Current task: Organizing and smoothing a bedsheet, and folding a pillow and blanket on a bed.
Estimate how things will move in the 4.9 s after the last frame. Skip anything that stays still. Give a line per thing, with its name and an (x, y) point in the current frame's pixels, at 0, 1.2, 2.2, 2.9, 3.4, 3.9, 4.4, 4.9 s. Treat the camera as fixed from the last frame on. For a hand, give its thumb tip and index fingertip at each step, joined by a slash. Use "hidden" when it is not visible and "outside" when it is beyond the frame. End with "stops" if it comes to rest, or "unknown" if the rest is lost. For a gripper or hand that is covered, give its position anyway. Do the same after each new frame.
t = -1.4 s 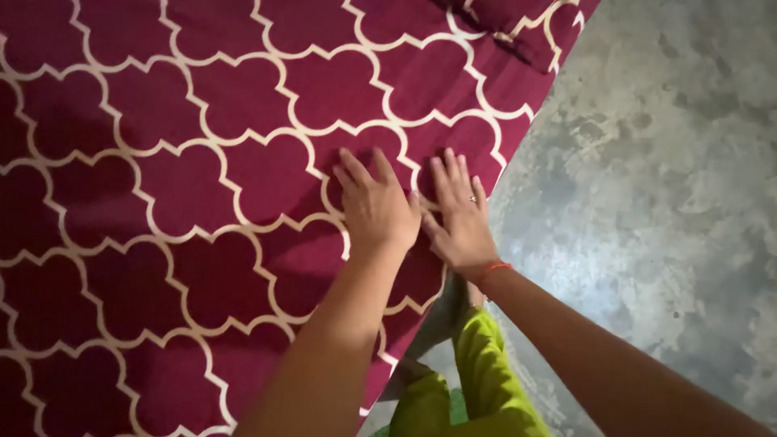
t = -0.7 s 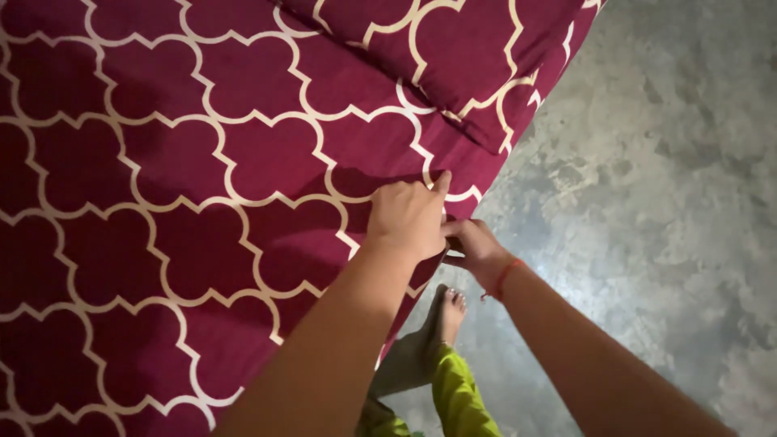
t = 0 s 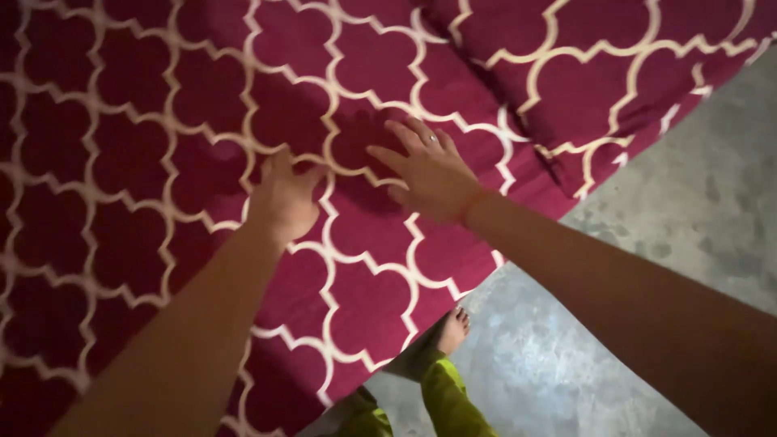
left hand: (299, 197)/(322, 164) (311, 272)/(322, 279) (100, 392)/(85, 331) unknown
right hand: (392, 193)/(371, 146) (417, 236)/(415, 225) (275, 348)/(241, 275) unknown

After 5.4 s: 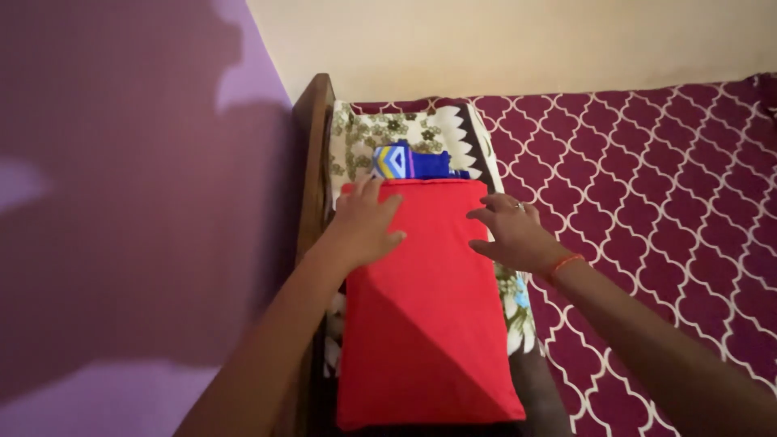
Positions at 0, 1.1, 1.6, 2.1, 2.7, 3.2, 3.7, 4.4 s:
red pillow: (425, 297) (419, 260) (417, 263) (465, 230) (624, 311) (669, 270) (657, 399) outside
left hand: (402, 238)/(397, 196) (394, 225)/(351, 203) (415, 226)/(391, 197) (399, 183)/(385, 163) (430, 137)/(428, 144) (615, 147)/(555, 122) (671, 288)/(644, 217) (592, 371)/(581, 299)
right hand: (473, 248)/(471, 215) (462, 222)/(483, 223) (425, 228)/(424, 230) (485, 176)/(479, 169) outside/(771, 220) (768, 214)/(712, 205) (674, 268)/(702, 182) (572, 333)/(588, 299)

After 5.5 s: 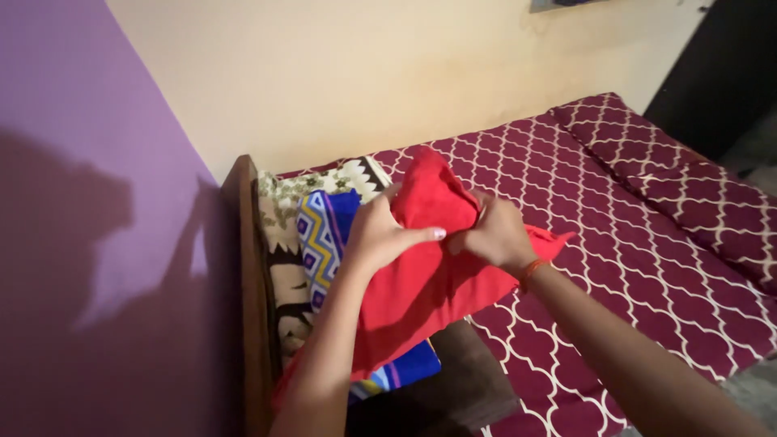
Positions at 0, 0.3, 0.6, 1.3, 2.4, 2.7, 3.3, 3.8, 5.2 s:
red pillow: (425, 267) (475, 261) (521, 265) outside outside outside outside outside outside
left hand: (441, 238)/(419, 202) (441, 239)/(405, 192) (471, 260)/(437, 197) outside/(729, 209) outside outside outside outside outside
right hand: (452, 246)/(451, 200) (491, 220)/(500, 187) (531, 227)/(543, 187) outside outside outside outside outside outside

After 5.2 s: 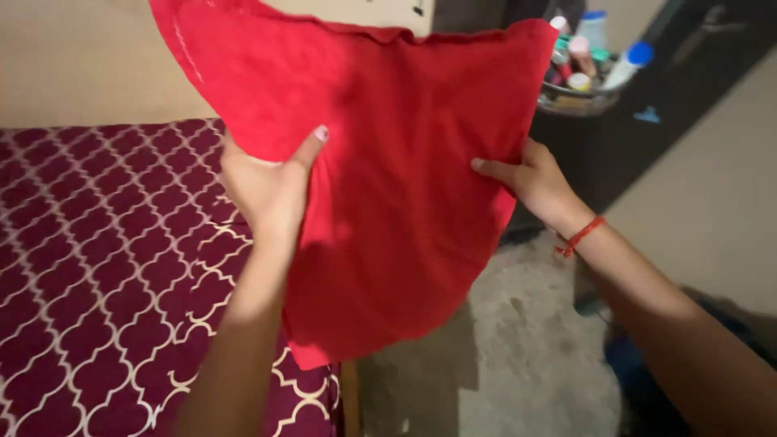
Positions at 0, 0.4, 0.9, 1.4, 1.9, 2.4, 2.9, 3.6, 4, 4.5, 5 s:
red pillow: (382, 182) (365, 130) (320, 82) (289, 90) (275, 134) (262, 153) (268, 126) (275, 155) (282, 160) (286, 150) (283, 144)
left hand: (322, 129)/(274, 105) (314, 87)/(261, 79) (275, 61)/(229, 54) (245, 66)/(204, 54) (237, 125)/(206, 122) (234, 181)/(209, 174) (214, 167)/(187, 200) (246, 205)/(234, 232) (260, 206)/(260, 226) (192, 199)/(185, 214) (180, 176)/(186, 190)
right hand: (478, 165)/(478, 146) (429, 100)/(423, 89) (365, 64)/(359, 56) (325, 73)/(324, 62) (305, 123)/(313, 111) (294, 160)/(302, 149) (277, 154)/(289, 156) (307, 187)/(313, 193) (322, 216)/(326, 219) (322, 222)/(323, 226) (323, 215)/(319, 213)

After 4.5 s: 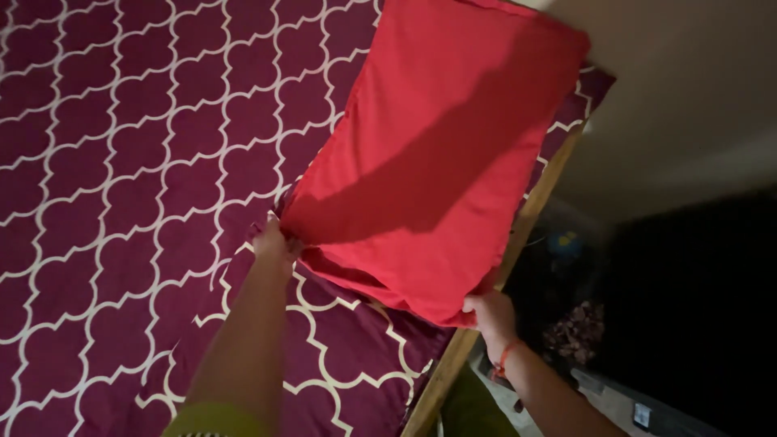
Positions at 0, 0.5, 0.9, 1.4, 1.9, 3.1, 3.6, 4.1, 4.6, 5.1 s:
red pillow: (437, 158) (431, 172) (403, 175) (354, 221) (330, 246) (325, 253) (525, 196) stops
left hand: (273, 216)/(267, 227) (247, 196)/(258, 215) (268, 209)/(238, 208) (311, 187)/(278, 194) (286, 162)/(284, 175) (305, 229)/(271, 227) (308, 302)/(297, 318) (304, 364)/(251, 353) outside unknown
right hand: (466, 302)/(467, 303) (471, 306)/(465, 298) (481, 279)/(484, 276) (451, 201)/(463, 201) (449, 191)/(452, 197) (418, 220)/(462, 194) (430, 297)/(424, 238) (465, 290)/(435, 217) outside unknown

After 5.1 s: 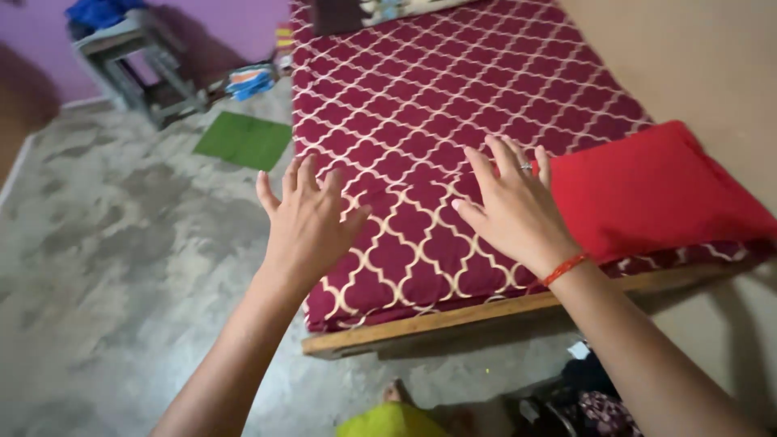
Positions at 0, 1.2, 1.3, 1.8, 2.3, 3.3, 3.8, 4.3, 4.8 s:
left hand: (366, 213)/(334, 171) (23, 218)/outside (17, 212)/outside (21, 121)/outside (47, 37)/(18, 7) outside outside outside outside
right hand: (456, 204)/(472, 152) (103, 192)/(104, 141) (85, 182)/(85, 132) (86, 105)/(80, 59) (112, 33)/outside outside outside outside outside

